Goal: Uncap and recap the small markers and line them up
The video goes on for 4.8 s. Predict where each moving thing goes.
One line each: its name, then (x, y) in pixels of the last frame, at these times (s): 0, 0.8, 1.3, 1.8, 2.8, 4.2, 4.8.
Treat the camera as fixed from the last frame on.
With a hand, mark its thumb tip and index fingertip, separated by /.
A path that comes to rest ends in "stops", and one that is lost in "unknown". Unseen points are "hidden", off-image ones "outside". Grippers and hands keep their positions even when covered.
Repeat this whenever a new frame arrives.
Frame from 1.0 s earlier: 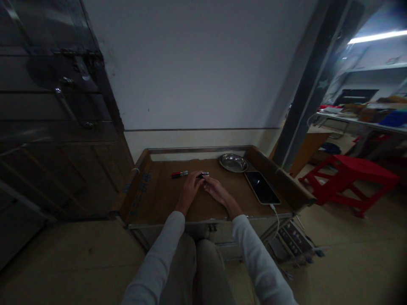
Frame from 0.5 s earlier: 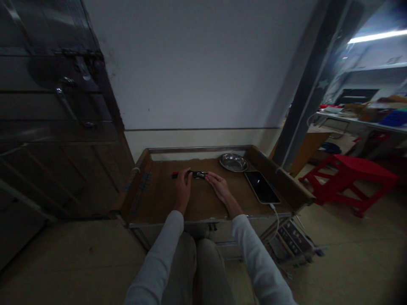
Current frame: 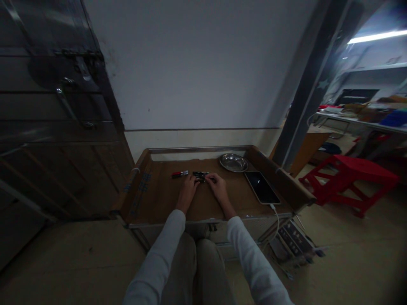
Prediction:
small black marker: (180, 176) (180, 176) (181, 176) (200, 176) (199, 174) (200, 181) (201, 181)
left hand: (198, 182)/(198, 182) (198, 181)/(199, 180) (182, 179)/(182, 175) (194, 177)/(195, 176) (191, 176)/(191, 172) (197, 184)/(198, 183) (181, 178)/(180, 173)
right hand: (206, 178)/(206, 177) (209, 180)/(206, 179) (205, 184)/(200, 182) (213, 174)/(208, 173) (210, 178)/(210, 175) (208, 182)/(205, 181) (206, 186)/(200, 185)

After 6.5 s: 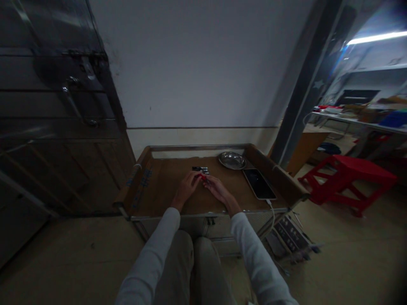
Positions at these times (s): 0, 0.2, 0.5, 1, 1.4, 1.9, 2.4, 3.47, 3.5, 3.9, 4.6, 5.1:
left hand: (200, 179)/(202, 174) (196, 177)/(198, 173) (195, 178)/(196, 176) (196, 182)/(198, 183) (199, 184)/(200, 183) (194, 181)/(195, 179) (186, 178)/(187, 171) (198, 182)/(199, 182) (198, 182)/(199, 182) (198, 180)/(199, 180) (199, 178)/(200, 176) (201, 181)/(202, 179)
right hand: (207, 178)/(204, 176) (209, 177)/(207, 174) (211, 175)/(211, 171) (202, 180)/(202, 178) (204, 184)/(204, 182) (213, 177)/(212, 176) (216, 179)/(213, 172) (211, 181)/(208, 181) (210, 182)/(207, 181) (209, 178)/(208, 178) (203, 180)/(200, 177) (213, 176)/(212, 176)

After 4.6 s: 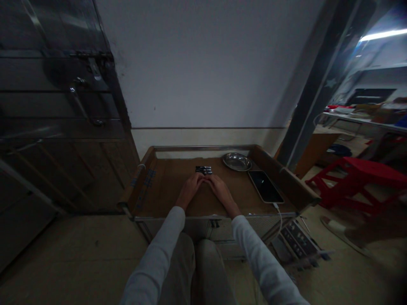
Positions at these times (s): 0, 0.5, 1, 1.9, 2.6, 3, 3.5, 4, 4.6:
small black marker: (205, 177) (205, 177) (205, 177) (205, 176) (204, 178) (200, 176) (190, 175) (185, 175) (184, 174)
small red marker: (204, 179) (204, 179) (196, 174) (184, 172) stops
left hand: (203, 179)/(204, 177) (205, 182)/(206, 181) (197, 175)/(198, 172) (202, 180)/(203, 180) (205, 182)/(206, 179) (201, 178)/(203, 174) (188, 177)/(191, 173) (192, 176)/(196, 174) (202, 176)/(204, 177)
right hand: (207, 181)/(203, 178) (217, 177)/(216, 177) (210, 180)/(208, 166) (209, 180)/(208, 180) (216, 177)/(216, 177) (210, 180)/(206, 168) (213, 180)/(209, 173) (213, 178)/(212, 174) (208, 177)/(207, 177)

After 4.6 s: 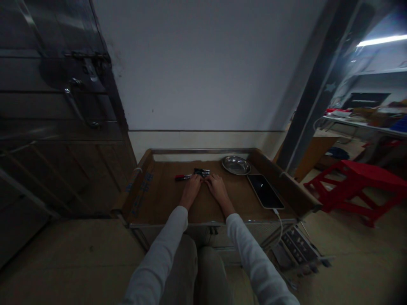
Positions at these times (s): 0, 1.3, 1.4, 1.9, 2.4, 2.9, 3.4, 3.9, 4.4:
small black marker: (202, 172) (202, 172) (202, 172) (202, 172) (202, 172) (203, 173) (201, 182) (187, 181) (183, 181)
small black marker: (203, 175) (186, 181) (185, 181) (182, 181) stops
left hand: (200, 180)/(202, 181) (187, 182)/(188, 179) (185, 182)/(187, 179) (195, 180)/(196, 178) (199, 178)/(201, 179) (202, 178)/(205, 171) (204, 184)/(204, 182) (188, 184)/(189, 181) (191, 183)/(192, 178)

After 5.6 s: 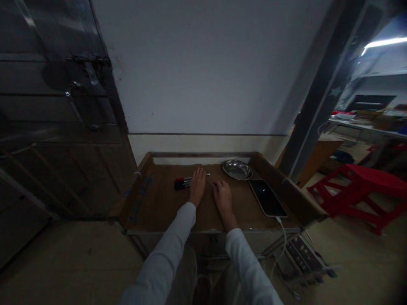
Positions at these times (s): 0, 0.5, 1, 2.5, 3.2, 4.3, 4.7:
small black marker: (203, 174) (198, 186) (188, 186) (184, 189) (203, 179) (201, 181) (206, 182)
left hand: (202, 179)/(206, 172) (200, 189)/(202, 186) (192, 188)/(192, 185) (177, 193)/(177, 190) (203, 178)/(203, 174) (197, 183)/(200, 177) (202, 188)/(203, 187)
right hand: (214, 185)/(212, 183) (213, 187)/(211, 186) (206, 193)/(204, 177) (216, 201)/(216, 192) (208, 181)/(205, 178) (204, 190)/(201, 181) (209, 187)/(208, 187)

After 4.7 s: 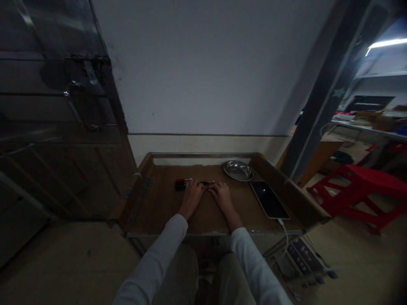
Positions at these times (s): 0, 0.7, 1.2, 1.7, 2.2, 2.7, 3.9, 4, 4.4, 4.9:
small black marker: (181, 189) (184, 188) (197, 191) (205, 177) (207, 187) (205, 189) (204, 186) stops
small black marker: (182, 186) (182, 186) (182, 186) (182, 186) (182, 186) (182, 186) (184, 187) (184, 187) (202, 189) (202, 181)
left hand: (204, 189)/(204, 188) (180, 189)/(180, 187) (195, 193)/(195, 191) (204, 172)/(203, 168) (202, 191)/(202, 189) (200, 190)/(204, 188) (184, 188)/(183, 186) (184, 188)/(183, 187) (201, 189)/(203, 186) (199, 178)/(197, 173)
right hand: (210, 189)/(209, 188) (209, 189)/(204, 188) (207, 184)/(202, 182) (213, 184)/(211, 181) (214, 184)/(213, 183) (208, 194)/(205, 190) (202, 193)/(201, 191) (203, 190)/(202, 189) (211, 183)/(206, 181) (214, 185)/(211, 182)

